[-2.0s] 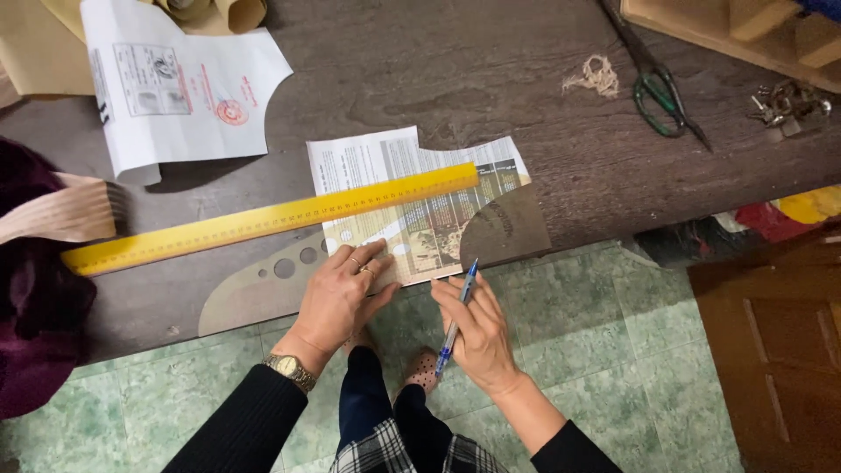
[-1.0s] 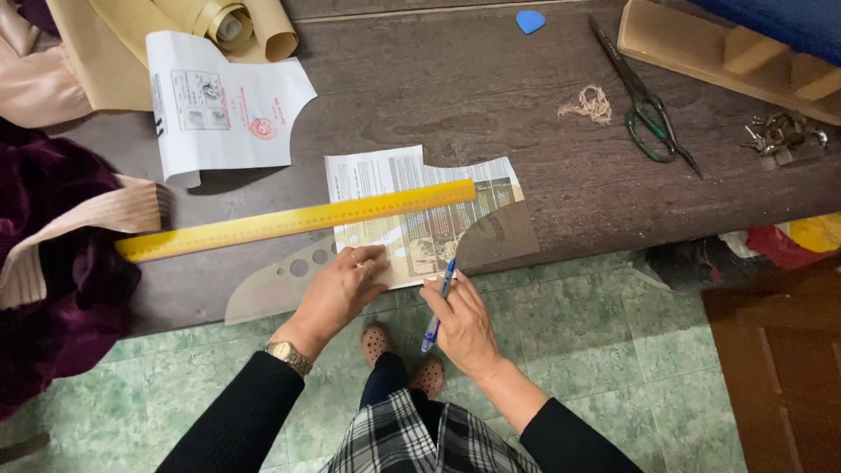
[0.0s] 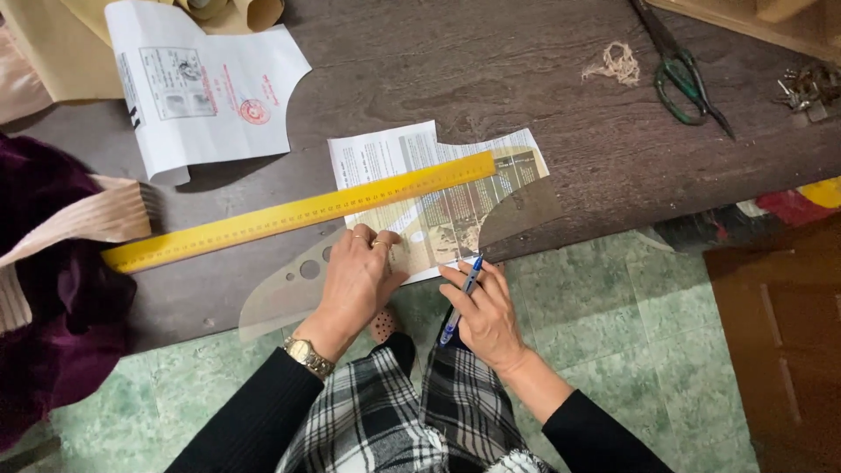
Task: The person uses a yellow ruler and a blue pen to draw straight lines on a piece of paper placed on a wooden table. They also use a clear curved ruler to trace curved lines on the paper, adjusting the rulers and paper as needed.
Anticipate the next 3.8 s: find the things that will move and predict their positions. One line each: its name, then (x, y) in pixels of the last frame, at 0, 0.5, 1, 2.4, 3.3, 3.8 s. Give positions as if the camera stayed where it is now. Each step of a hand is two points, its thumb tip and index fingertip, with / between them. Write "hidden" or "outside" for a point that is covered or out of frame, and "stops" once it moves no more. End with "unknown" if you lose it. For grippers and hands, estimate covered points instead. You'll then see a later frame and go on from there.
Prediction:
clear curved ruler: (401, 251) (402, 247) (404, 244) (313, 80) (299, 113) (299, 113)
blue pen: (461, 300) (461, 300) (462, 298) (464, 296) (468, 293) (485, 266)
left hand: (402, 280)/(393, 243) (379, 292)/(359, 234) (356, 305)/(337, 228) (302, 171)/(235, 95) (414, 266)/(417, 237) (415, 268)/(416, 235)
right hand: (469, 299)/(440, 288) (466, 293)/(444, 290) (468, 290)/(445, 289) (465, 288)/(449, 288) (471, 286)/(443, 281) (457, 261)/(442, 251)

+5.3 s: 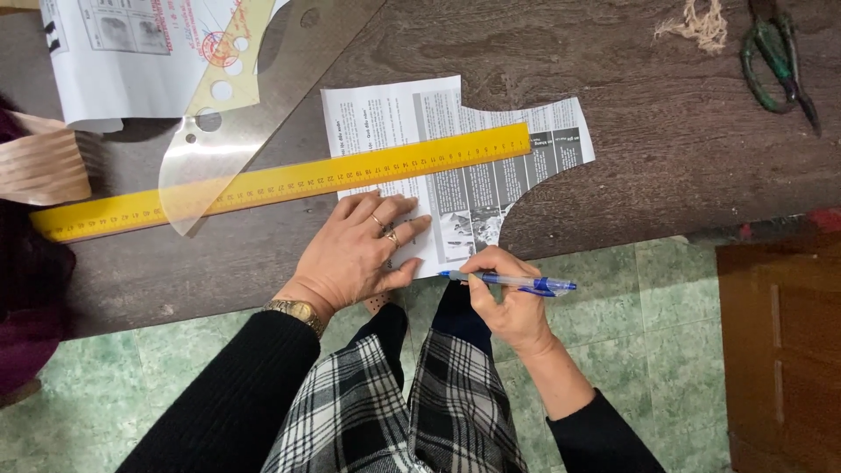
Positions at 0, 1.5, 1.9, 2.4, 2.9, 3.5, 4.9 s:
yellow straight ruler: (281, 183) (254, 176) stops
blue pen: (509, 281) (512, 125) (542, 198) (506, 231) (519, 215) (517, 218) (512, 222)
right hand: (471, 273)/(462, 271) (477, 139)/(493, 91) (521, 179)/(508, 162) (489, 217)/(478, 206) (503, 206)/(497, 192) (502, 207)/(496, 193) (500, 213)/(484, 203)

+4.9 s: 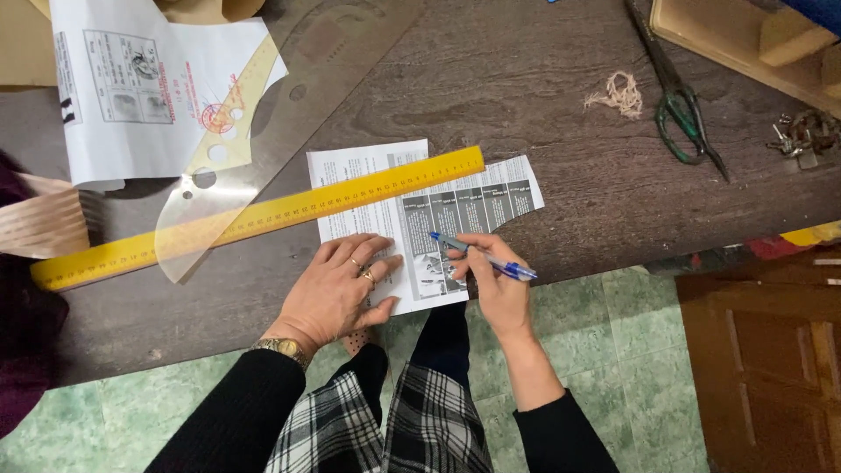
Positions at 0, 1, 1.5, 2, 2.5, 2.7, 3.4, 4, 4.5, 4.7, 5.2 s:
blue pen: (482, 256) (535, 233) (502, 296) (477, 332) (503, 298) (498, 296) (476, 325) (465, 283) (470, 289) stops
left hand: (394, 300)/(392, 263) (392, 301)/(393, 264) (392, 301)/(391, 264) (391, 301)/(392, 264) (392, 301)/(393, 264) (392, 301)/(393, 264) (394, 305)/(395, 260) (392, 301)/(393, 263) (397, 299)/(398, 260) (350, 248)/(343, 213) (308, 225)/(289, 201)
right hand: (472, 248)/(458, 240) (529, 227)/(521, 210) (487, 285)/(478, 273) (459, 325)/(446, 316) (491, 289)/(480, 275) (484, 286)/(476, 267) (454, 321)/(444, 313) (441, 281)/(439, 255) (444, 290)/(448, 266) stops

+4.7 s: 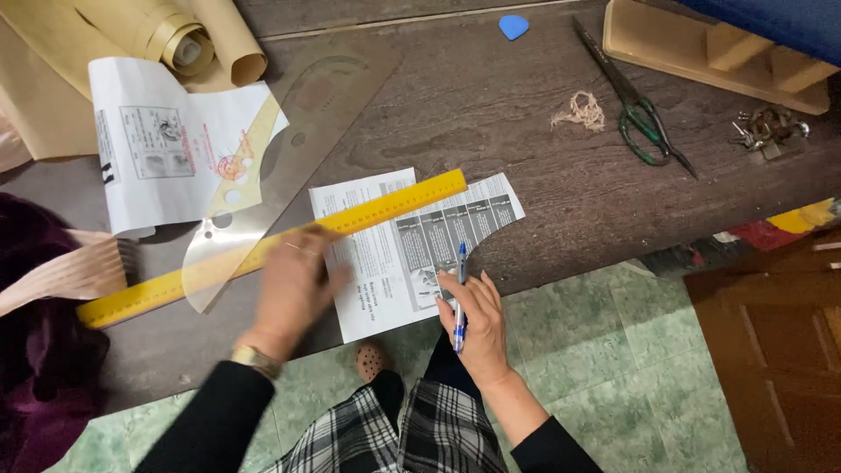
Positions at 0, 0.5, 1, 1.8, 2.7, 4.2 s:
yellow straight ruler: (273, 247) (271, 250) (329, 325) (345, 363) (340, 368) (352, 365)
blue pen: (460, 297) (461, 297) (463, 298) (480, 293) (475, 292) (472, 293)
left hand: (348, 269)/(340, 238) (311, 253)/(293, 233) (363, 303)/(368, 267) (382, 352)/(374, 315) (384, 349)/(375, 312) (393, 350)/(385, 317)
right hand: (437, 299)/(436, 278) (438, 299)/(438, 280) (441, 298)/(440, 281) (441, 298)/(465, 276) (441, 300)/(459, 276) (439, 301)/(453, 276)

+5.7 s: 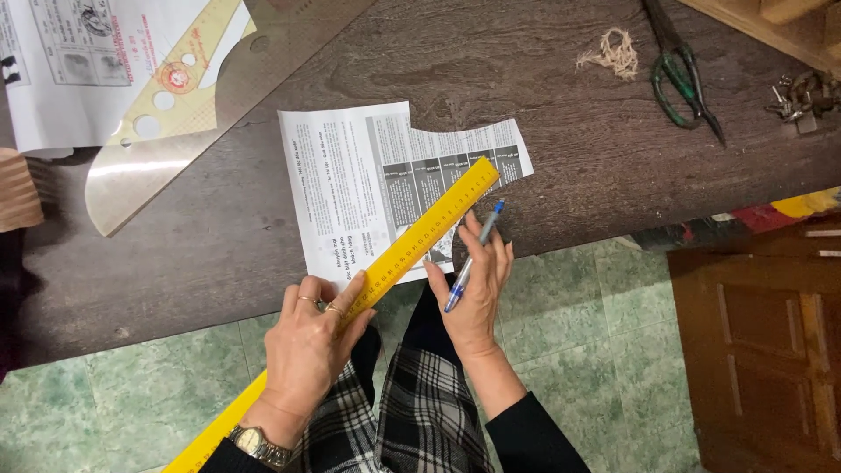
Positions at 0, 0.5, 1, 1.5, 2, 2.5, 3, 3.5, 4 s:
blue pen: (474, 256) (466, 256) (472, 255) (454, 261) stops
right hand: (426, 263)/(460, 233) (429, 262)/(447, 238) (426, 262)/(453, 236) (427, 261)/(434, 242) stops

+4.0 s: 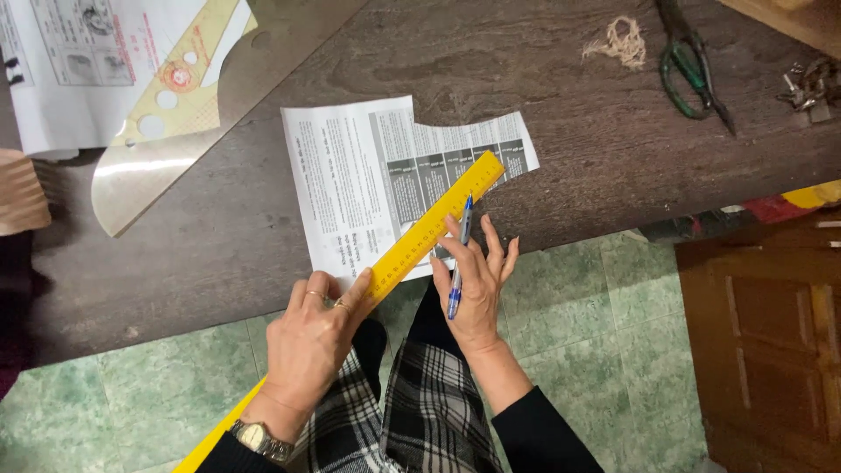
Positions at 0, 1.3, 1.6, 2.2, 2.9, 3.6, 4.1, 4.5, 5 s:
blue pen: (461, 258) (481, 287) (469, 303) (457, 307) (489, 263) (503, 254) (515, 239) (471, 270) (476, 280)
left hand: (369, 305)/(368, 268) (383, 262)/(434, 209) (385, 262)/(433, 206) stops
right hand: (432, 258)/(438, 244) (450, 284)/(438, 271) (435, 292)/(424, 283) (421, 298)/(415, 288) (459, 253)/(453, 249) (475, 240)/(468, 236) (490, 222)/(479, 218) (454, 256)/(446, 251) (440, 273)/(435, 271)

